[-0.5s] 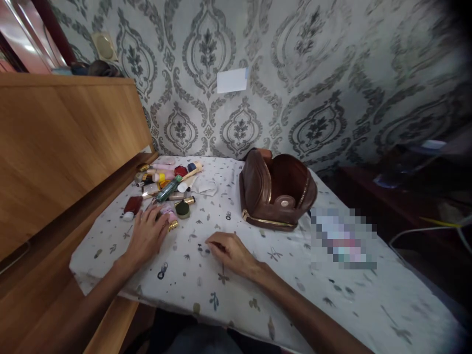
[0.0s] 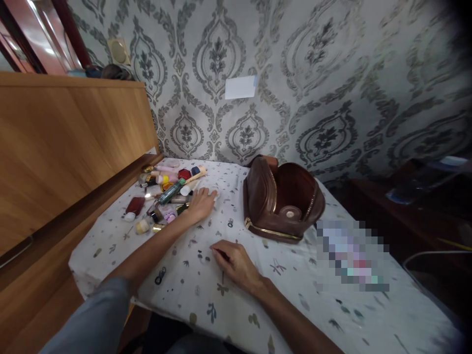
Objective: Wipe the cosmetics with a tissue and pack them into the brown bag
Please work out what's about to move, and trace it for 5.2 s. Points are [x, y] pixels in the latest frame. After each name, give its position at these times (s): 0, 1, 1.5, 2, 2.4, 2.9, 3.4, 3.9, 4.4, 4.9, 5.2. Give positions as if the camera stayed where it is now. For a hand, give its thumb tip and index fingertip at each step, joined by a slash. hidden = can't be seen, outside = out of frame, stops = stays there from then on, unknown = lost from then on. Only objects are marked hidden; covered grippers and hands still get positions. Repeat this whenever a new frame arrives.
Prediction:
white tissue: [213, 198] [213, 198] [213, 198] [213, 198] [204, 189] [212, 212] stops
red jar with rose-gold lid: [184, 174] [184, 174] [184, 174] [185, 162] stops
beige jar with navy lid: [195, 171] [192, 166] [185, 157] stops
green bottle: [171, 192] [171, 192] [171, 192] [171, 192] [171, 192] [171, 192] [171, 192] [186, 183] [191, 181] stops
cream tube with white cap: [189, 188] [189, 188] [189, 188] [189, 188] [189, 188] [189, 188] [189, 188] [193, 189] [204, 189] stops
dark red bottle with white cap: [134, 207] [134, 207] [134, 207] [134, 207] [134, 207] [134, 207] [139, 192] stops
left hand: [212, 202]/[216, 195] [208, 178]/[204, 172] [198, 184]/[195, 178] [196, 180]/[194, 174] [197, 191]/[200, 189] [164, 204]/[163, 197] [143, 195]/[141, 192] [184, 191]/[186, 181] [187, 188]/[193, 182] [167, 233]/[171, 217] [172, 215]/[174, 203]

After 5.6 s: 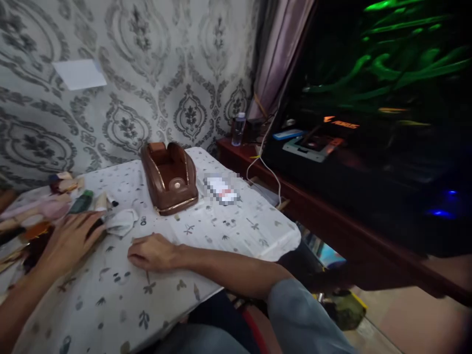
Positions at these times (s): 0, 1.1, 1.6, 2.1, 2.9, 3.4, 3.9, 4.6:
white tissue: [122, 221] [57, 179] [60, 185] [119, 251] [129, 228] [115, 238] [116, 244] [108, 237]
red jar with rose-gold lid: [63, 185] [68, 183] [63, 177] [129, 232] [139, 231] [133, 232] [132, 228] [125, 238]
left hand: [101, 228]/[107, 215] [55, 181]/[53, 177] [67, 177]/[72, 168] [113, 230]/[129, 218] [132, 236]/[132, 223] [126, 235]/[110, 239] [123, 241]/[116, 242] [114, 231]/[116, 235]
right hand: [129, 261]/[132, 262] [121, 238]/[122, 246] [124, 243]/[120, 247] [124, 245]/[118, 225] [127, 248]/[127, 233] [126, 248]/[124, 234] [124, 246]/[126, 218] [121, 253]/[114, 218]

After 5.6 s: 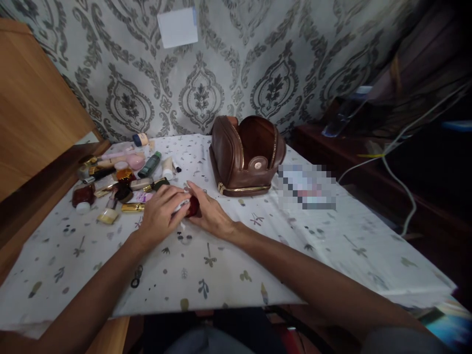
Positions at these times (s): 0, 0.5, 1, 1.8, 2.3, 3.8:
white tissue: [181, 206] [182, 198] [178, 208] [177, 205] [185, 203] [168, 204]
red jar with rose-gold lid: [192, 206] [191, 196] [186, 200] [190, 201] [197, 200] [192, 201]
left hand: [188, 202]/[193, 198] [184, 203]/[194, 195] [178, 191]/[185, 187] [193, 209]/[184, 193] [182, 213]/[193, 186] [173, 190]/[168, 201]
right hand: [187, 217]/[185, 181] [186, 208]/[186, 192] [189, 205]/[187, 192] [192, 196]/[188, 190] [198, 187]/[193, 188] [192, 201]/[187, 186]

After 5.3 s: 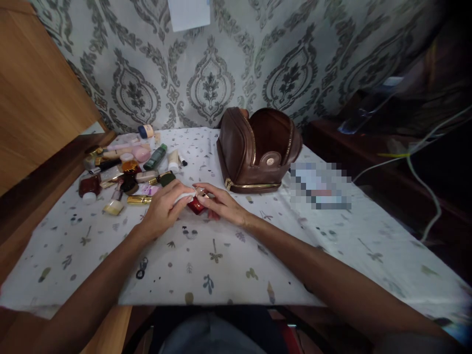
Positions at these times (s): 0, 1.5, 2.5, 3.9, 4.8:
white tissue: [183, 199] [179, 192] stops
red jar with rose-gold lid: [198, 203] [195, 198] [195, 191] [194, 198] [192, 192]
left hand: [190, 196]/[195, 195] [185, 189]/[188, 189] [187, 193]/[190, 191] [184, 191]/[188, 191] [185, 190]/[188, 187]
right hand: [196, 197]/[192, 186] [198, 193]/[196, 187] [194, 182]/[194, 181] [196, 187]/[191, 183] [190, 181]/[195, 188]

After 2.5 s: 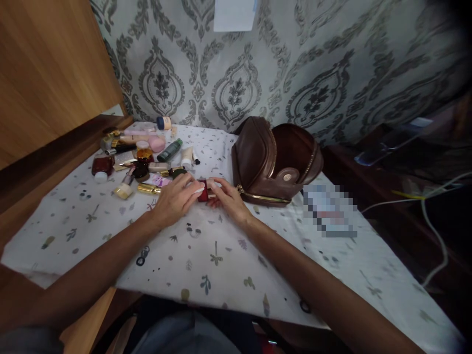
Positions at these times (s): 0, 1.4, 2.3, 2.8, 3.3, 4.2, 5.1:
red jar with rose-gold lid: [206, 191] [204, 197] [203, 191] [202, 189] [206, 189] [209, 182] [214, 195]
left hand: [200, 191]/[202, 190] [198, 188]/[200, 189] [199, 188]/[201, 186] [196, 185]/[197, 183] [200, 188]/[204, 184] [202, 194]/[213, 189] [198, 190]/[205, 183]
right hand: [208, 182]/[206, 181] [209, 187]/[203, 182] [204, 180]/[205, 188] [205, 193]/[206, 179] [212, 180]/[210, 185] [217, 178]/[214, 183] [217, 182]/[205, 190]

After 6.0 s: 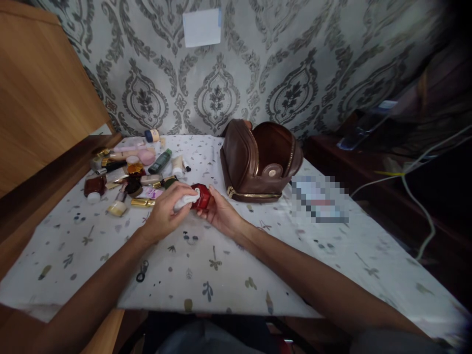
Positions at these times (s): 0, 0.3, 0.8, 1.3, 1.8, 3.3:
white tissue: [187, 200] [185, 200] [178, 196] [184, 218] [187, 189] hidden
red jar with rose-gold lid: [201, 197] [201, 195] [197, 195] [198, 198] [205, 196] [225, 182]
left hand: [189, 201]/[197, 195] [189, 199]/[194, 195] [186, 193]/[187, 188] [197, 206]/[196, 197] [193, 189]/[188, 185] [204, 217]/[208, 212]
right hand: [207, 183]/[196, 194] [209, 181]/[199, 192] [196, 199]/[199, 184] [190, 213]/[199, 185] [195, 207]/[202, 184] [214, 205]/[220, 171]

